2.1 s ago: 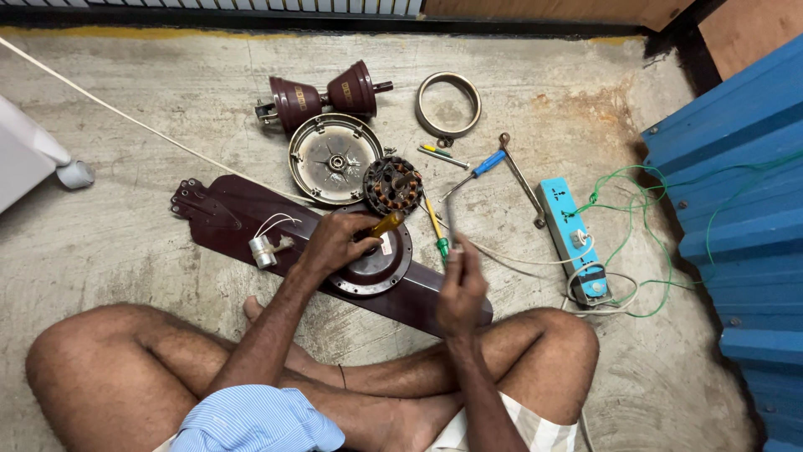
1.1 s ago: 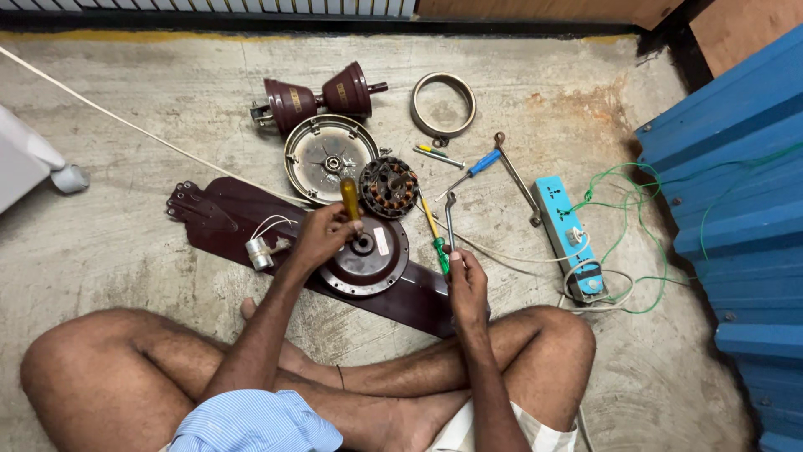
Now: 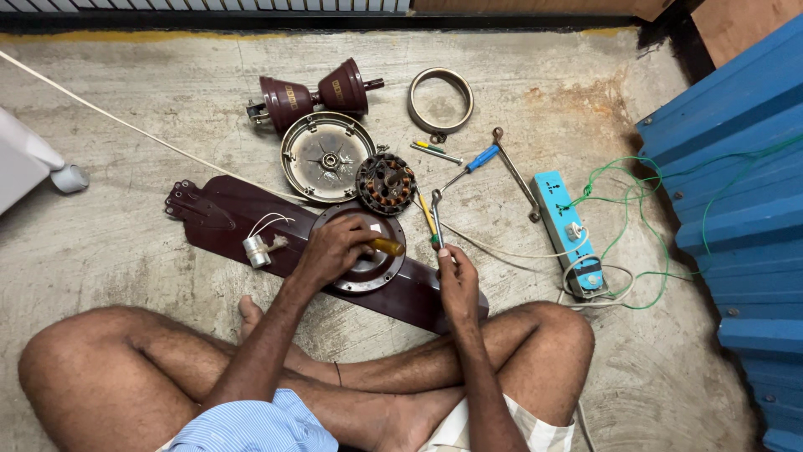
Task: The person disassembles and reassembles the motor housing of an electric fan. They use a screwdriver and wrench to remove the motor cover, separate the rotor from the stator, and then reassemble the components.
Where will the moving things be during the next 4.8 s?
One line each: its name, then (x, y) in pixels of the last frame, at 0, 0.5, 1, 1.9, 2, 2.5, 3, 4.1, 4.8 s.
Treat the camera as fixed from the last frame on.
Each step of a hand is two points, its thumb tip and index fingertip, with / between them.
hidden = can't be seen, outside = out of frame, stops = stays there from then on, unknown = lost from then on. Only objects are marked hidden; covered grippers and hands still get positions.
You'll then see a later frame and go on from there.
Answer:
amber-handled screwdriver: (383, 246) (381, 244) (378, 242) (375, 235) (373, 237) (372, 234) (368, 234) (331, 207) (301, 207)
silver ring wrench: (439, 234) (427, 236) (405, 248) (412, 240) (403, 243) (400, 246) (387, 243) (417, 256) (421, 258)
maroon round motor cover: (360, 249) (360, 249) (360, 249) (360, 249) (360, 249) (360, 249) (360, 249) (360, 249) (342, 253)
left hand: (368, 250)/(376, 242) (369, 248)/(377, 240) (364, 245)/(373, 235) (361, 242)/(373, 230) (361, 242)/(372, 231) (361, 240)/(371, 225) (363, 243)/(371, 229) (346, 226)/(342, 218) (317, 218)/(318, 215)
right hand: (441, 252)/(434, 245) (431, 255)/(426, 249) (414, 265)/(413, 256) (456, 259)/(435, 262) (415, 255)/(402, 271) (407, 256)/(405, 254) (401, 255)/(390, 277) (399, 265)/(406, 277) (393, 258)/(412, 263)

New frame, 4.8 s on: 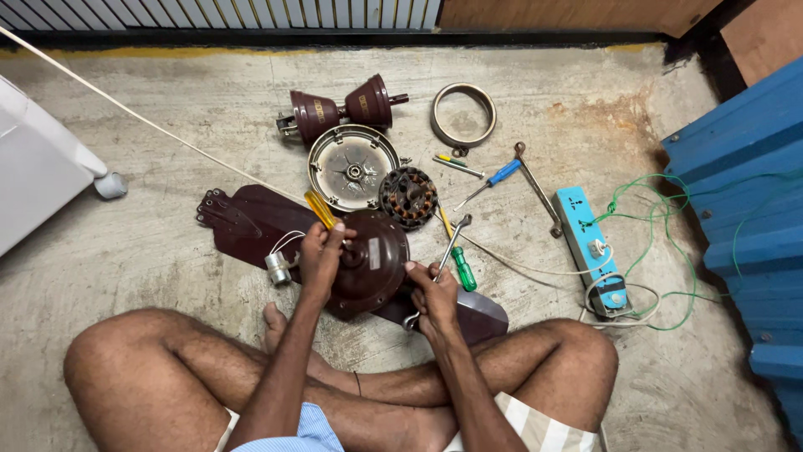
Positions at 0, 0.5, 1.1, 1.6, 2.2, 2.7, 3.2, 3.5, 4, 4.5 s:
amber-handled screwdriver: (322, 213) (329, 204) (336, 194) (343, 195) (356, 196) (365, 202) (365, 201) (367, 201) (371, 215) hidden
silver ring wrench: (440, 266) (239, 288) (287, 313) (305, 302) (321, 312) (357, 308) (398, 293) (402, 291) (414, 268) (469, 265)
maroon round motor cover: (364, 260) (315, 258) (353, 266) (357, 269) (354, 270) (364, 275) (363, 275) (365, 276) (369, 279) (358, 272)
left hand: (338, 224)/(339, 221) (313, 263)/(331, 257) (333, 267)/(350, 263) (339, 265)/(355, 262) (329, 260)/(344, 257) (337, 261)/(352, 259) (337, 259)/(352, 258) (343, 255)/(358, 255) (344, 260)/(357, 260) (331, 255)/(346, 253)
right hand: (412, 266)/(431, 271) (252, 324)/(256, 303) (293, 343)/(299, 320) (327, 327)/(338, 323) (330, 331)/(357, 333) (335, 311)/(354, 341) (389, 290)/(364, 285) (394, 290)/(370, 287) (403, 273)/(399, 290) (472, 273)/(476, 260)

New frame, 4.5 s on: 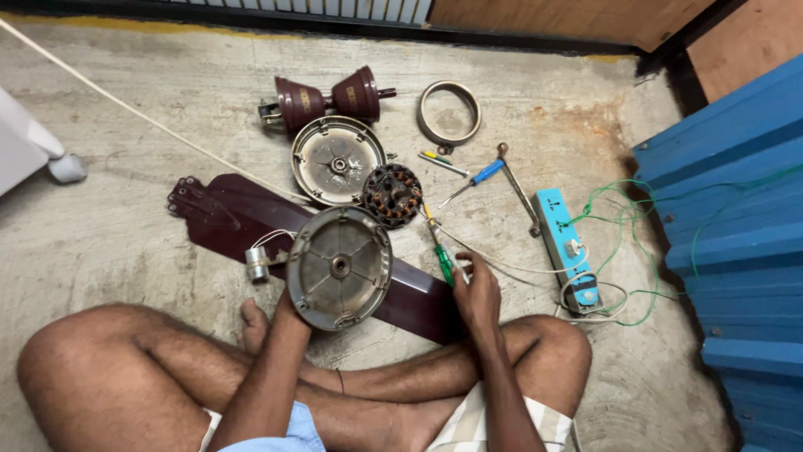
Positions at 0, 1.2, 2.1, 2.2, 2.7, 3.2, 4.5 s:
amber-handled screwdriver: hidden (349, 202) (377, 241) (378, 243) (381, 248) (353, 226) (336, 197)
silver ring wrench: (454, 261) (465, 249) stops
maroon round motor cover: (340, 267) (398, 259) (382, 265) (382, 265) (382, 265) (377, 257) (345, 224)
left hand: (313, 250)/(328, 248) (356, 217)/(367, 215) (382, 257)/(385, 238) (381, 260)/(387, 241) (371, 261)/(389, 238) (366, 238)/(366, 223) (339, 211)/(341, 194)
right hand: (457, 270)/(461, 256) (427, 279)/(420, 267) (414, 276)/(431, 267) (433, 273)/(443, 265) (437, 264)/(450, 248) (365, 270)/(411, 232) (457, 247)/(470, 237)

